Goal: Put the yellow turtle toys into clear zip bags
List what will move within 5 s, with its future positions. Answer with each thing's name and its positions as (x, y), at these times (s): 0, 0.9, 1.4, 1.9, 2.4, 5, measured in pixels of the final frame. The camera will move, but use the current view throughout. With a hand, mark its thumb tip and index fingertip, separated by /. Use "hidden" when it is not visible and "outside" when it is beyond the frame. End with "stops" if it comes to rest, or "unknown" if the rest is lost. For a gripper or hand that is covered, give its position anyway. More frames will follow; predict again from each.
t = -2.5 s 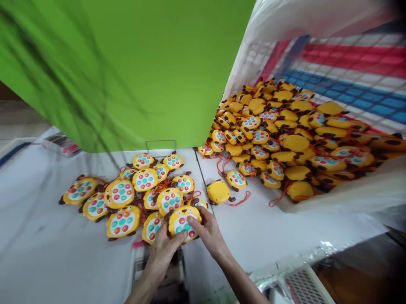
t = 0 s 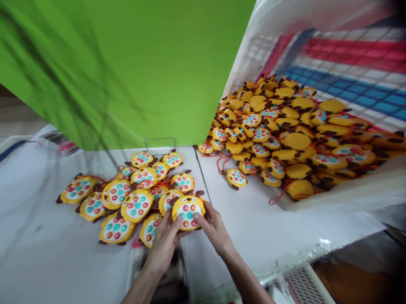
yellow turtle toy: (188, 212) (173, 211) (101, 160) stops
yellow turtle toy: (237, 177) (237, 177) (235, 175) (192, 207) (183, 216) (120, 157)
left hand: (180, 213)/(179, 202) (173, 213)/(164, 201) (149, 203)/(155, 198) (185, 213)/(185, 205) (180, 215)/(179, 203) unknown
right hand: (194, 213)/(193, 204) (202, 207)/(199, 203) (230, 182)/(241, 171) (193, 214)/(201, 192) (190, 217)/(191, 210) (218, 153)/(216, 146)

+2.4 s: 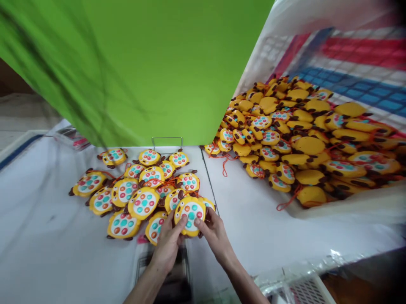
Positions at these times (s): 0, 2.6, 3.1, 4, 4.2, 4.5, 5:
yellow turtle toy: (190, 215) (129, 154) stops
yellow turtle toy: hidden (225, 154) (218, 171) (198, 244) (200, 225) (193, 220) (185, 225)
right hand: (196, 217)/(196, 210) (225, 154)/(223, 147) (220, 176)/(216, 167) (210, 232)/(201, 220) (210, 218)/(204, 215) (205, 219)/(202, 213) (192, 217)/(191, 207)

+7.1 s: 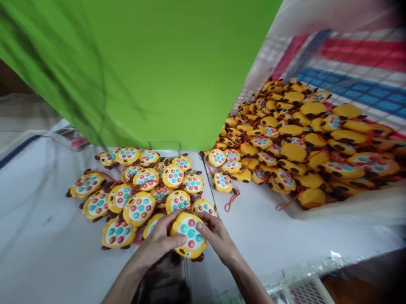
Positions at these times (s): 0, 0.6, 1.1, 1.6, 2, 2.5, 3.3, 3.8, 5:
yellow turtle toy: (188, 235) (184, 228) (179, 222) (160, 193) (148, 173) stops
yellow turtle toy: (222, 182) (222, 182) (222, 182) (222, 182) (219, 180) (215, 191) (213, 204) (193, 227) (159, 194)
left hand: (185, 231)/(183, 208) (184, 230)/(178, 212) (183, 226)/(175, 210) unknown
right hand: (195, 222)/(191, 219) (194, 220)/(192, 208) (193, 217)/(191, 212) (205, 197)/(201, 196) (217, 182)/(217, 173) (212, 198)/(220, 181) (222, 210)/(216, 205) (200, 218)/(202, 208) (214, 199)/(215, 197)

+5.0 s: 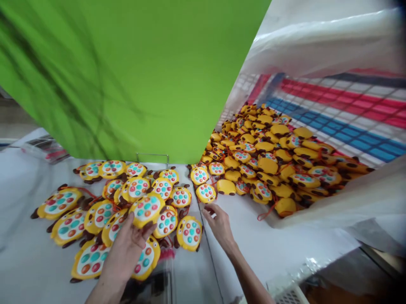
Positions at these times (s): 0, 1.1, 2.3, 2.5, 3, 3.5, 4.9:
yellow turtle toy: (147, 209) (168, 214) stops
yellow turtle toy: (206, 193) (185, 242) (151, 208) (148, 203) stops
yellow turtle toy: (226, 187) (226, 187) (226, 187) (225, 185) (219, 188) (183, 234) (172, 247)
left hand: (140, 216)/(145, 216) (184, 243)/(181, 225) (150, 217)/(151, 213) (142, 216)/(149, 213) (160, 230)/(163, 228) (183, 237)/(179, 223) (178, 253)/(167, 229)
right hand: (201, 212)/(202, 210) (204, 227)/(198, 224) (208, 204)/(207, 201) (217, 196)/(216, 186) (223, 190)/(220, 189) (193, 236)/(189, 224) (181, 238)/(178, 233)

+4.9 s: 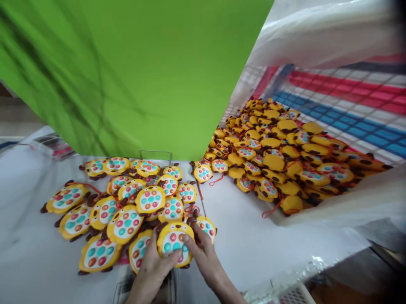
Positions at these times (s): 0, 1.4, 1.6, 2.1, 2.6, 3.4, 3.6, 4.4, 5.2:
yellow turtle toy: (176, 243) (101, 185) stops
yellow turtle toy: (202, 172) (188, 221) (179, 232) (180, 248) (175, 264) (159, 298) (155, 303) outside outside
left hand: (181, 249)/(170, 225) (179, 227)/(177, 215) (177, 236)/(170, 220) (180, 255)/(174, 238) (161, 261)/(165, 247) (138, 289)/(153, 281) (123, 293)/(144, 288) outside/(158, 298) outside
right hand: (184, 235)/(181, 229) (183, 234)/(195, 202) (187, 241)/(191, 212) (189, 243)/(187, 230) (182, 257)/(181, 247) (164, 295)/(165, 273) (162, 299)/(162, 279) outside outside

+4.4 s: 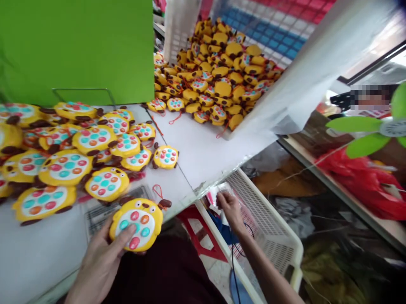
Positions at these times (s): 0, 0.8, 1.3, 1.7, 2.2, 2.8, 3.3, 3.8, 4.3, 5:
yellow turtle toy: (136, 225) (141, 272) (144, 297) (146, 302) (146, 300) (131, 274) (117, 262) (98, 257) (94, 240) (96, 238)
small white cloth: (222, 209) (149, 246) (134, 270) (126, 280) (123, 277) (134, 249) (163, 211) (205, 163) (189, 171) (189, 171)
left hand: (137, 222)/(129, 206) (142, 272)/(142, 243) (143, 296)/(147, 270) (146, 300)/(151, 274) (145, 296)/(151, 272) (128, 274)/(127, 252) (114, 265)/(110, 245) (99, 267)/(98, 238) (75, 241)/(86, 223) (85, 249)/(87, 222)
right hand: (214, 195)/(211, 203) (157, 243)/(158, 243) (133, 271)/(135, 271) (134, 276)/(132, 280) (130, 268)/(131, 270) (140, 246)/(142, 248) (166, 203)/(166, 198) (203, 161)/(203, 155) (127, 225)/(125, 208) (98, 230)/(109, 216)

